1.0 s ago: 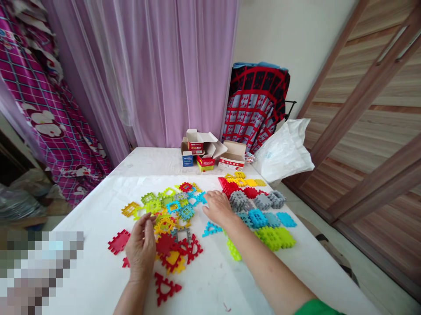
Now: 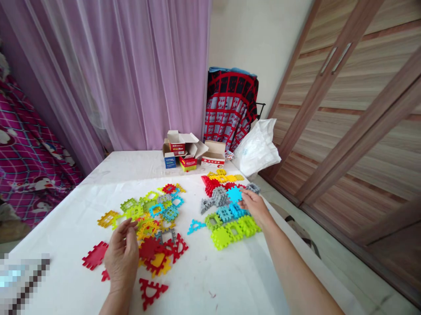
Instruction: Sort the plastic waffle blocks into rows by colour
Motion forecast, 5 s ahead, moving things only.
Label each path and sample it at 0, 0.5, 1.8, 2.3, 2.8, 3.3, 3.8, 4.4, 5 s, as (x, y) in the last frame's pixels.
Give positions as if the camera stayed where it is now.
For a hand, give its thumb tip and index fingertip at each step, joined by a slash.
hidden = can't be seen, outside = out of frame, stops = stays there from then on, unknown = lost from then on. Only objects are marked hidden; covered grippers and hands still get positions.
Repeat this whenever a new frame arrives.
solid blue square waffle block: (234, 194) (263, 206) (262, 206) stops
blue square frame waffle block: (177, 201) (177, 201) (177, 201) (177, 201) (177, 201) (186, 199) (165, 223) (170, 245) (172, 238)
left hand: (133, 229)/(131, 221) (134, 228)/(131, 219) (134, 227)/(130, 219) (135, 229)/(133, 222) (135, 229)/(134, 221) (139, 227)/(139, 220) (159, 228)/(160, 231) (164, 234)/(164, 242) (167, 235)/(172, 234)
right hand: (240, 194)/(235, 192) (270, 204)/(266, 203) (260, 211)/(263, 202) (260, 201)/(261, 196) (184, 209)/(179, 207) (183, 206)/(183, 206) (172, 225)/(171, 225) (180, 255)/(169, 231) (183, 246)/(180, 225)

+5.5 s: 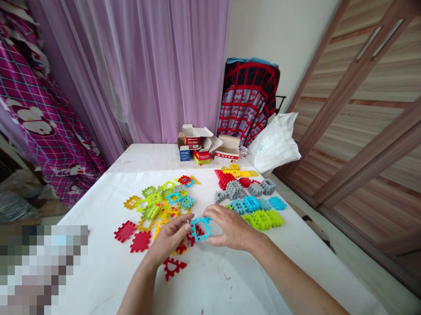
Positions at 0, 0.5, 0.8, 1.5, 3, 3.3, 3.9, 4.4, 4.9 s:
blue square frame waffle block: (200, 229) (252, 203) (252, 202) (251, 202) (251, 202) (251, 202) hidden hidden hidden
blue arch-window waffle block: (174, 199) (174, 199) (174, 199) (174, 199) (174, 199) (173, 200) (233, 197) (259, 200) (252, 201)
left hand: (189, 223)/(193, 218) (170, 209)/(173, 208) (169, 209)/(170, 207) (170, 209)/(170, 207) (151, 208)/(151, 208) (151, 208)/(152, 208) (154, 209)/(154, 208) stops
right hand: (210, 238)/(203, 219) (260, 208)/(253, 195) (259, 207)/(252, 194) (249, 205)/(246, 193) (186, 205)/(184, 207) (174, 205)/(175, 205) (234, 205)/(230, 204) (265, 205)/(262, 205) (257, 206)/(254, 207)

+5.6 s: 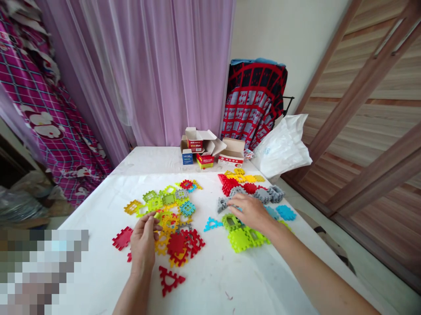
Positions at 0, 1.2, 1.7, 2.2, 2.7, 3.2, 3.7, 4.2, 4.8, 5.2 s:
red triangle waffle block: (195, 242) (195, 242) (195, 242) (195, 242) (195, 242) (195, 242) (212, 248) (208, 250) (201, 241) (202, 239)
solid red square waffle block: (177, 243) (177, 243) (177, 243) (167, 231) (162, 227) stops
left hand: (155, 216)/(155, 215) (165, 231)/(166, 224) (169, 256)/(169, 238) (180, 250)/(173, 228) (184, 249)/(186, 244) (176, 245)/(180, 242) (196, 241)/(195, 242) (202, 256)/(204, 243) (194, 249)/(195, 244) (196, 248)/(195, 243)
right hand: (230, 206)/(226, 207) (205, 249)/(195, 247) (214, 260)/(202, 256) (206, 258)/(199, 255) (209, 258)/(202, 240) (200, 256)/(196, 246) (222, 258)/(214, 259) (221, 256)/(212, 254) (217, 259)/(210, 254) (217, 263)/(210, 263)

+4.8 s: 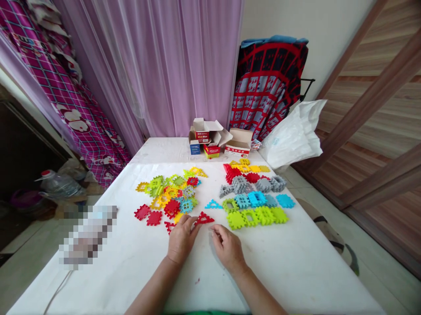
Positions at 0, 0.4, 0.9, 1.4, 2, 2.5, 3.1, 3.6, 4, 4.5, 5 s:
red triangle waffle block: (204, 219) (205, 217) (205, 217) (213, 180) (220, 179) stops
yellow square waffle block: (195, 171) (195, 171) (195, 171) (195, 171) (195, 171) (195, 171) (195, 171) (195, 170) (201, 161) (230, 153) (233, 158)
left hand: (198, 224)/(198, 220) (199, 223)/(199, 220) (199, 222)/(197, 223) (209, 184)/(205, 184) (216, 181)/(214, 181) (213, 182)/(212, 181) (193, 172)/(191, 171) (195, 172)/(193, 170) (202, 165)/(200, 165) (230, 158)/(228, 153) (255, 167)/(253, 162)
right hand: (216, 233)/(210, 228) (215, 235)/(210, 235) (218, 233)/(212, 233) (287, 182)/(283, 179) (303, 190)/(302, 189) (299, 192)/(298, 189) (297, 191)/(296, 189) (297, 190)/(296, 189) (296, 190)/(294, 188) (301, 190)/(297, 190) (298, 188)/(294, 189)

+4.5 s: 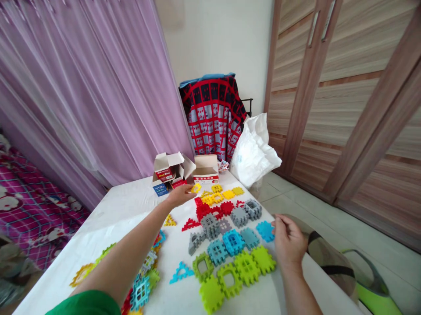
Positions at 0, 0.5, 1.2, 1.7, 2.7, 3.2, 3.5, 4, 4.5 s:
yellow square waffle block: (196, 188) (202, 191) (210, 195) (209, 199) stops
solid red square waffle block: (118, 305) (118, 305) (118, 305) (118, 305) (118, 305) (118, 305) (140, 305) (145, 304) (147, 292)
pile of mixed-colour waffle blocks: (143, 267) (143, 267) (143, 267) (143, 267) (143, 267) (125, 275) (151, 262) (148, 257) (148, 257)
left hand: (196, 195)/(194, 188) (228, 195)/(225, 188) (210, 199)/(208, 193) (210, 203)/(206, 196) (107, 273)/(111, 266) (100, 274)/(87, 272) (134, 255)/(125, 249) outside/(127, 296) (148, 302)/(141, 284)
right hand: (276, 218)/(275, 216) (272, 217)/(270, 217) (271, 216)/(269, 216) (271, 217)/(269, 216) (270, 221)/(269, 215) (268, 236)/(266, 227) unknown

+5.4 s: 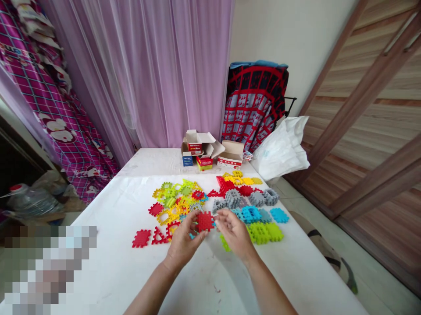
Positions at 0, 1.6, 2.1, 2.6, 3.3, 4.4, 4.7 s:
solid red square waffle block: (205, 221) (245, 184) (244, 187) (244, 188) hidden (250, 190) (250, 190)
right hand: (216, 222)/(215, 214) (252, 195)/(244, 183) (248, 194)/(239, 182) (244, 186)/(238, 182) unknown

